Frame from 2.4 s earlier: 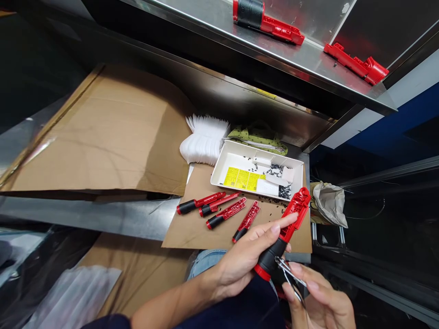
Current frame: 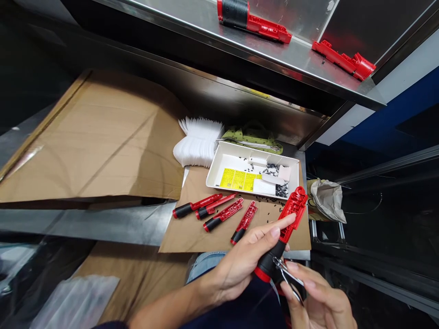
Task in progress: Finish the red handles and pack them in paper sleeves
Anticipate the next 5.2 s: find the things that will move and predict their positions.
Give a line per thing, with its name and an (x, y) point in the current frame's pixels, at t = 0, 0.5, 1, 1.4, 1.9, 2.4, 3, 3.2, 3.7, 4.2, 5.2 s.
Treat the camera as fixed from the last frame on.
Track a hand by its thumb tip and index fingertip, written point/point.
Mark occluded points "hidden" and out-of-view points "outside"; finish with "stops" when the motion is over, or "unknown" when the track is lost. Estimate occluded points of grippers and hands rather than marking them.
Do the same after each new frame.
red handle with black grip: (281, 235) (278, 231) (275, 227) (285, 228) (285, 226) (288, 209) (242, 252) (243, 253) (249, 253) (254, 254) (246, 245)
small metal nippers: (289, 277) (313, 234) hidden hidden hidden (279, 219) stops
left hand: (287, 227)/(295, 217) (274, 216)/(287, 203) (268, 213)/(285, 211) (276, 219)/(294, 242) (277, 215)/(299, 225) (254, 198)/(270, 185) (279, 232)/(290, 247) (282, 236)/(293, 253) (287, 235)/(291, 257) (288, 235)/(286, 255) (274, 221)/(278, 246)
right hand: (285, 285)/(298, 288) (314, 242)/(326, 233) unknown

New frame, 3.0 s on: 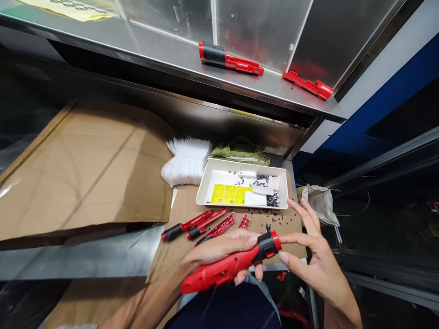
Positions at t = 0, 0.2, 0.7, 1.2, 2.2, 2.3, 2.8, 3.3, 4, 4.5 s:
red handle with black grip: (232, 263) (233, 265) (240, 264) (244, 265) (237, 258) (235, 256) (235, 260) (240, 262) (237, 252) (289, 244)
left hand: (264, 238)/(278, 253) (267, 242)/(280, 259) (272, 241)/(279, 263) (273, 241)/(275, 261) (262, 230)/(268, 255) (258, 228)/(263, 261) (261, 238)/(266, 258) (268, 244)/(272, 264) (265, 228)/(270, 253) (240, 230)/(245, 223)
right hand: (279, 251)/(274, 244) (273, 252)/(271, 257) (274, 253)/(272, 259) (278, 252)/(273, 252) (287, 242)/(288, 234) (298, 232)/(297, 237) (276, 257)/(272, 241) (268, 253)/(266, 253) (286, 248)/(283, 226) (281, 267)/(281, 254)

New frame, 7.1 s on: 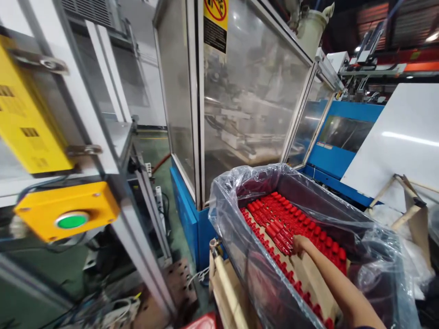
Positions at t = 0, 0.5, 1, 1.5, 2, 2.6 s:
plain red handle shell: hidden (281, 234) (303, 219) hidden hidden hidden
right hand: (291, 251)/(293, 247) (290, 244)/(292, 240) (319, 199)/(329, 209) (137, 282)/(199, 270) unknown

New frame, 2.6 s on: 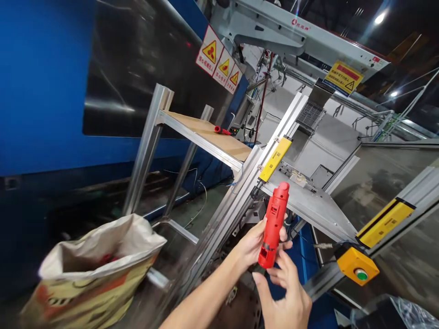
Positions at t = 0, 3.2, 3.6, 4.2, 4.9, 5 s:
plain red handle shell: (274, 225) (294, 171) (294, 171) hidden hidden hidden
red handle with black grip: (222, 131) (221, 132) (215, 126) (201, 249) hidden hidden
left hand: (271, 214)/(286, 212) (222, 128)/(217, 127) (207, 122)/(204, 127) unknown

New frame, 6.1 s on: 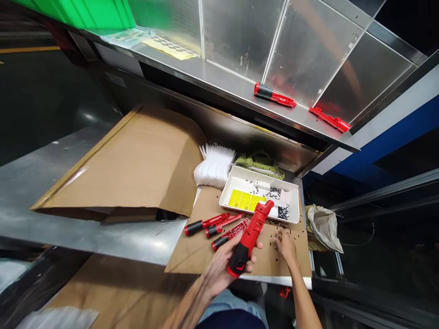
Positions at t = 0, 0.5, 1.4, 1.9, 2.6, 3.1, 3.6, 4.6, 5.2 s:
small metal nippers: hidden hidden (314, 256) (312, 260) (307, 265) (305, 267) (303, 267) (308, 270) (305, 266)
red handle with black grip: (250, 239) (274, 234) (280, 222) (289, 227) (291, 234) (294, 236) (296, 237) stops
left hand: (244, 233)/(260, 241) (267, 224)/(284, 226) (274, 216)/(288, 220) (287, 219)/(297, 223) (292, 226)/(295, 218) (294, 229)/(297, 219) (295, 230)/(298, 220) (297, 230)/(299, 220) (300, 231)/(300, 220)
right hand: (274, 232)/(277, 233) (275, 236)/(275, 239) (316, 269)/(329, 259) unknown

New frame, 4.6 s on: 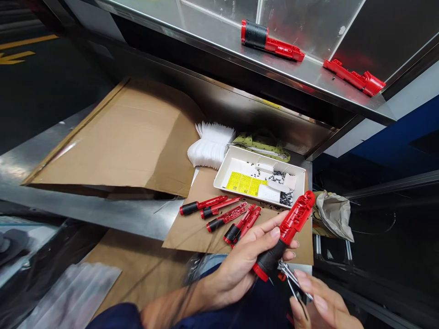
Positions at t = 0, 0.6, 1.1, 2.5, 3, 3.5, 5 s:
small metal nippers: (293, 282) (289, 279) (308, 291) (299, 282) (289, 282) (309, 291) (311, 277)
left hand: (284, 229)/(292, 213) (288, 230)/(294, 213) (288, 229)/(296, 214) (290, 232)/(296, 213) (291, 239)/(295, 215) (291, 236)/(297, 219) (281, 224)/(292, 214)
right hand: (294, 304)/(312, 295) (289, 301)/(309, 296) (298, 300)/(309, 296) (301, 310)/(317, 307) (292, 298)/(305, 299) (302, 308)/(309, 308) (310, 294)/(329, 290)

